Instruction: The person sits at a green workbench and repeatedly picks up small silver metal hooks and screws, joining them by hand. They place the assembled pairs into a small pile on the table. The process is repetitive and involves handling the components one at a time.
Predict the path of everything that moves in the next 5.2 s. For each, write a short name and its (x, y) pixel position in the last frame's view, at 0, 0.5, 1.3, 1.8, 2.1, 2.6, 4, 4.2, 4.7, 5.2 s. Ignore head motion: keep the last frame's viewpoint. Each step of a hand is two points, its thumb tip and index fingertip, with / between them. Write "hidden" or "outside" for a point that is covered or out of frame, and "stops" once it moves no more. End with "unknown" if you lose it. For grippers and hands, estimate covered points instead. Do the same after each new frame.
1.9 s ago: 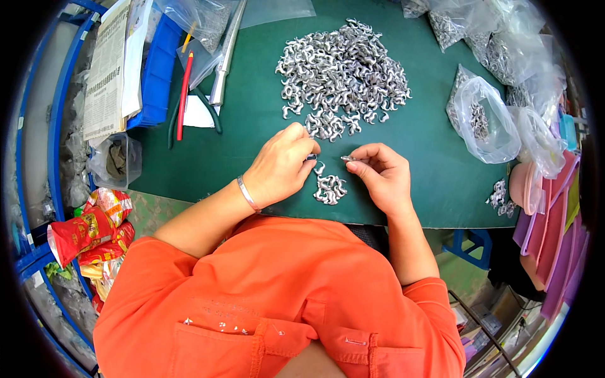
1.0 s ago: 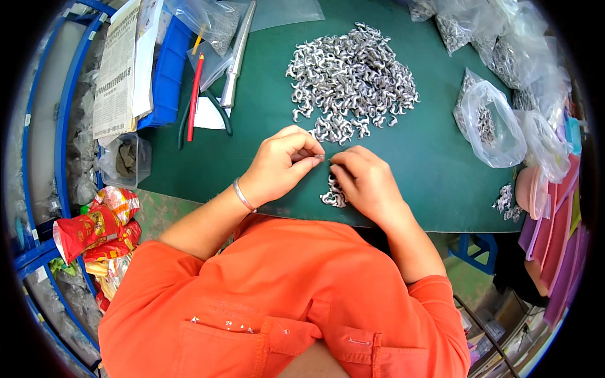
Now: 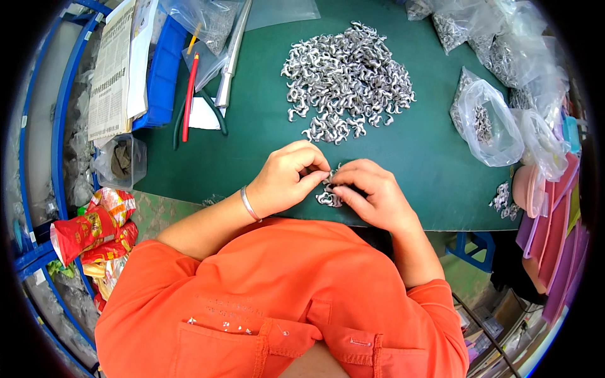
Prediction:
small silver metal hook: hidden (319, 136) (332, 153) (339, 162) (340, 163) (341, 180) hidden hidden hidden hidden
small silver metal hook: hidden (359, 134) (363, 160) (361, 164) (348, 176) hidden hidden hidden hidden hidden
small silver metal hook: hidden hidden hidden hidden hidden (362, 133) hidden (357, 186) stops
small silver metal hook: hidden hidden hidden hidden hidden hidden (339, 119) (330, 141) (336, 151) (338, 154)
left hand: (323, 175)/(325, 165) (320, 139)/(321, 128) (329, 158)/(332, 150) (332, 165)/(332, 158) (334, 167)/(332, 158) (333, 179)/(335, 176) (333, 122)/(333, 114) (324, 143)/(324, 134) (328, 156)/(330, 140) (329, 158)/(330, 148)
right hand: (342, 184)/(342, 179) (361, 143)/(366, 133) (363, 168)/(367, 159) (363, 169)/(364, 160) (354, 177)/(355, 172) (363, 139)/(366, 131) (355, 171)/(354, 164) (352, 162)/(351, 156) (355, 151)/(356, 139) (369, 154)/(369, 140)

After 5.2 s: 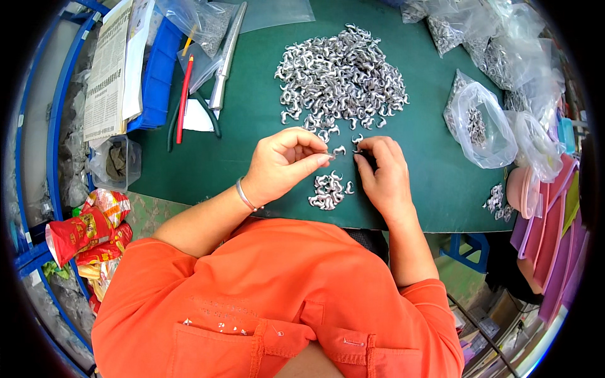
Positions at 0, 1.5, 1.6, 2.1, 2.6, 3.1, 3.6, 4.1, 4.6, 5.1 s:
small silver metal hook: (330, 157) (337, 179) hidden hidden hidden hidden hidden hidden hidden hidden
small silver metal hook: (339, 149) (339, 149) (340, 151) (343, 158) (338, 166) hidden hidden hidden hidden hidden
small silver metal hook: hidden (355, 138) (356, 142) (362, 163) (349, 166) hidden hidden hidden hidden hidden
small silver metal hook: hidden hidden hidden hidden hidden hidden (339, 130) (334, 125) (329, 119) (332, 140)
left hand: (322, 160)/(323, 150) (328, 179)/(331, 173) (335, 164)/(340, 155) (337, 162)/(341, 153) (330, 172)/(328, 164) (319, 183)/(319, 177) (333, 139)/(335, 129) (334, 143)/(340, 135) (323, 124)/(323, 117) (324, 142)/(324, 128)
right hand: (362, 156)/(362, 142) (361, 143)/(360, 135) (360, 144)/(360, 133) (365, 166)/(366, 160) (352, 172)/(356, 168) (358, 160)/(359, 156) (360, 127)/(360, 118) (358, 140)/(366, 116) (347, 155)/(346, 149) (340, 128)/(341, 124)

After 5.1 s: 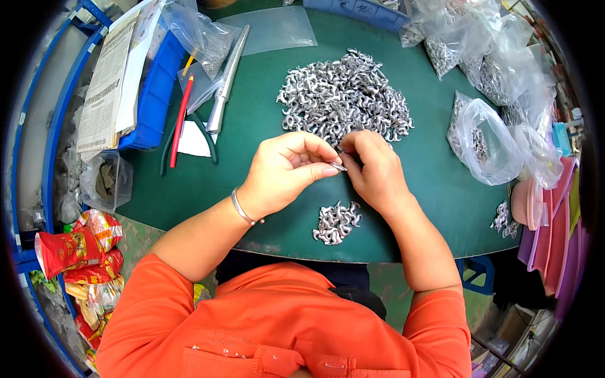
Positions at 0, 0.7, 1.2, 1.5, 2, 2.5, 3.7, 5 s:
small silver metal hook: hidden (349, 161) (341, 189) hidden hidden hidden hidden hidden
small silver metal hook: hidden (325, 161) (318, 161) (323, 150) (324, 155) (320, 144) (337, 168) hidden
small silver metal hook: hidden hidden hidden hidden (350, 151) hidden (353, 167) hidden
left hand: (330, 169)/(330, 154) (324, 172)/(328, 160) (321, 164)/(320, 155) (321, 160)/(320, 146) (322, 160)/(325, 151) (318, 150)/(321, 133) (332, 177)/(328, 168) (318, 168)/(321, 159)
right hand: (344, 156)/(346, 151) (353, 168)/(353, 146) (352, 193)/(350, 183) (339, 160)/(335, 147) (346, 159)/(350, 148) (334, 166)/(327, 157) (355, 176)/(355, 166) (351, 201)/(347, 197)

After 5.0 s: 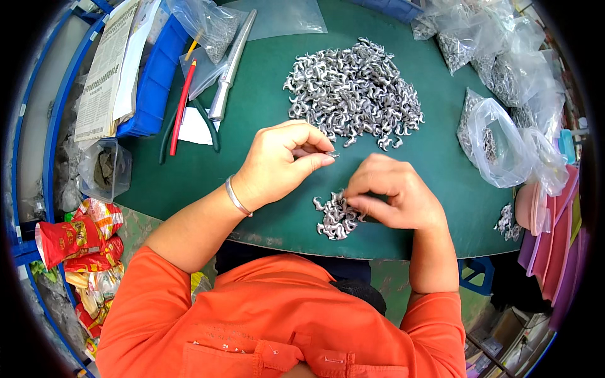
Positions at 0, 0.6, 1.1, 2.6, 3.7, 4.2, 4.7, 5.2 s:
small silver metal hook: (333, 154) (338, 162) (338, 196) hidden hidden hidden hidden hidden
small silver metal hook: (344, 199) (354, 157) (346, 194) hidden hidden hidden hidden hidden
small silver metal hook: hidden hidden hidden hidden (320, 136) (309, 136) (331, 158) (336, 171)
small silver metal hook: hidden hidden hidden hidden (336, 143) (347, 167) (350, 161) (347, 175)
left hand: (325, 160)/(328, 151) (328, 170)/(326, 160) (327, 199)/(330, 193) (328, 159)/(331, 131) (321, 148)/(324, 132) (308, 142)/(314, 129) (327, 166)/(329, 137) (330, 177)/(335, 160)
right hand: (357, 196)/(354, 192) (356, 162)/(363, 146) (355, 195)/(358, 188) (351, 163)/(362, 134) (346, 153)/(343, 144) (355, 169)/(352, 159) (355, 165)/(356, 156) (353, 181)/(354, 176)

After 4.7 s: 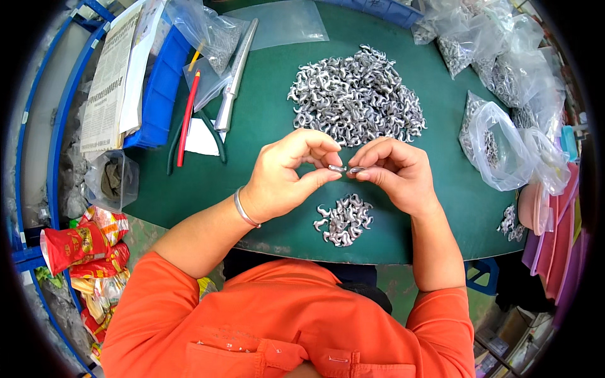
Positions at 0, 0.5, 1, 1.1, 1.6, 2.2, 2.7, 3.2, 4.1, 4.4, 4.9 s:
small silver metal hook: (337, 168) (341, 181) hidden hidden hidden hidden hidden hidden hidden hidden hidden
small silver metal hook: (354, 170) (352, 184) hidden hidden hidden hidden hidden hidden hidden hidden hidden
small silver metal hook: hidden hidden (329, 154) (330, 155) (331, 159) (334, 164) (338, 174) hidden hidden hidden hidden
small silver metal hook: hidden hidden (341, 153) (345, 160) (349, 161) (351, 168) hidden hidden hidden hidden hidden
small silver metal hook: hidden hidden hidden hidden hidden hidden hidden (302, 140) (329, 154) (332, 154) (327, 162)
small silver metal hook: hidden hidden hidden hidden hidden hidden hidden hidden (329, 169) (345, 157) (348, 163)
left hand: (332, 175)/(334, 148) (335, 186)/(340, 170) (327, 161)/(329, 150) (324, 166)/(327, 154) (323, 166)/(323, 158) (330, 170)/(328, 157) (335, 177)/(328, 164) (304, 149)/(300, 129) (320, 156)/(321, 149) (321, 158)/(322, 151) (315, 168)/(318, 159)
right hand: (360, 173)/(360, 165) (358, 189)/(359, 185) (351, 157)/(344, 147) (351, 160)/(347, 151) (356, 169)/(360, 154) (354, 173)/(356, 156) (351, 181)/(350, 172) (340, 165)/(331, 153) (334, 172)/(338, 160) (344, 162)/(354, 145) (351, 170)/(356, 159)

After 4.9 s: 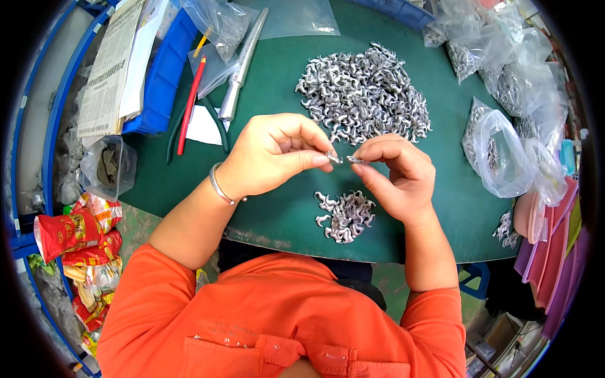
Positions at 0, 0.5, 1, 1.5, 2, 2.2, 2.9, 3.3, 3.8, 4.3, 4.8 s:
small silver metal hook: hidden (318, 150) (315, 155) (318, 136) (319, 129) (323, 131) hidden hidden hidden hidden hidden
small silver metal hook: hidden hidden (331, 153) (333, 157) (336, 170) (334, 199) hidden hidden hidden hidden hidden
small silver metal hook: hidden hidden hidden hidden hidden hidden hidden hidden (343, 141) (344, 155) (357, 163)
left hand: (321, 163)/(324, 154) (314, 160)/(319, 149) (314, 162)/(315, 147) (316, 145)/(314, 130) (316, 135)/(313, 119) (318, 135)/(317, 119) (322, 152)/(321, 139) (324, 157)/(326, 136) (322, 162)/(319, 139) (316, 153)/(314, 141) (318, 151)/(321, 142)
right hand: (356, 167)/(363, 156) (341, 180)/(337, 168) (337, 163)/(340, 153) (339, 161)/(340, 149) (342, 174)/(354, 163) (341, 195)/(342, 193) (430, 12)/(423, 7) (371, 133)/(366, 125) (347, 153)/(346, 139) (352, 157)/(351, 149) (363, 161)/(363, 153)

